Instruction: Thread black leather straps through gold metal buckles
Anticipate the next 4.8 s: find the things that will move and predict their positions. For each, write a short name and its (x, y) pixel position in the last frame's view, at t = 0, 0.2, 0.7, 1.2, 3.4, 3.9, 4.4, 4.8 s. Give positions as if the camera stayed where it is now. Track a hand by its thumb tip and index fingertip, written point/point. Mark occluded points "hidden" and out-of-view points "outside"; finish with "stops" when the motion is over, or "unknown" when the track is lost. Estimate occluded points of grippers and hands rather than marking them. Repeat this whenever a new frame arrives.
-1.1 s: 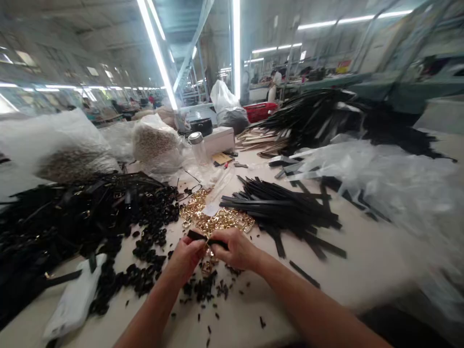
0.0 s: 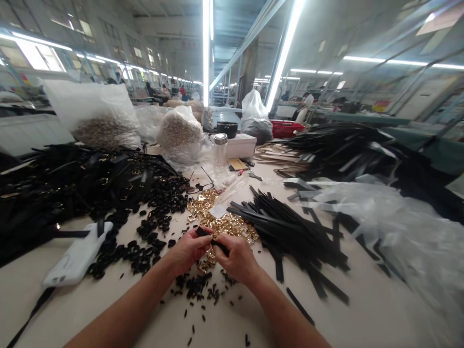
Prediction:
black leather strap with gold buckle: (212, 240) (214, 242) (215, 238) (214, 238) hidden hidden hidden (220, 224)

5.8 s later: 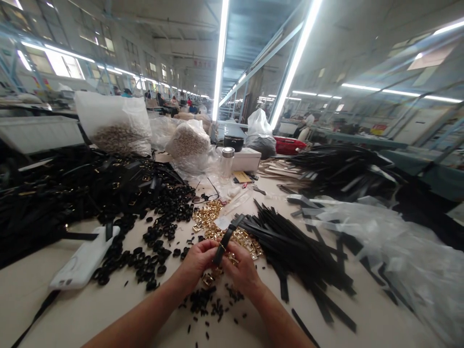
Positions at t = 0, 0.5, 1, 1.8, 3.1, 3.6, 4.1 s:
black leather strap with gold buckle: (225, 241) (229, 229) (229, 220) (222, 227) (219, 230) stops
left hand: (224, 249)/(223, 250) (229, 252)/(230, 252) (189, 236)/(188, 238) (216, 250)/(214, 253) (206, 249)/(206, 245) (216, 247)/(214, 243) (215, 246)/(214, 242)
right hand: (219, 256)/(215, 243) (224, 248)/(217, 242) (228, 245)/(222, 249) (222, 250)/(218, 257) (220, 254)/(221, 263) stops

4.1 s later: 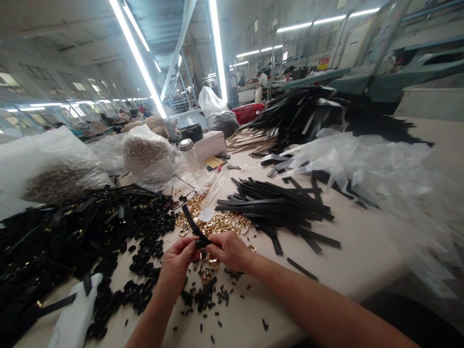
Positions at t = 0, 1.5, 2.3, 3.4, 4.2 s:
black leather strap with gold buckle: (196, 228) (203, 241) (204, 239) (201, 229) (204, 240)
small black keeper loop: (199, 244) (198, 244) (198, 245) (209, 242) (200, 241)
left hand: (196, 243)/(197, 239) (197, 241)/(195, 239) (198, 243)/(196, 243) (205, 247)/(205, 241) (203, 246)/(198, 241)
right hand: (205, 247)/(210, 254) (206, 248)/(200, 237) (206, 244)/(203, 246) (213, 238)/(203, 222) (211, 239)/(208, 240)

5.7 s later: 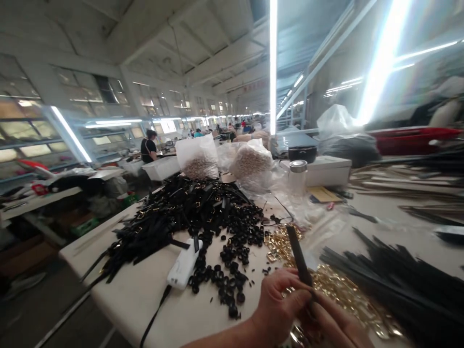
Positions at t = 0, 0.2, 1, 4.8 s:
black leather strap with gold buckle: (301, 263) (298, 263) (303, 272) hidden
left hand: (315, 293)/(319, 293) (309, 286)/(311, 287) (299, 280)/(298, 282) unknown

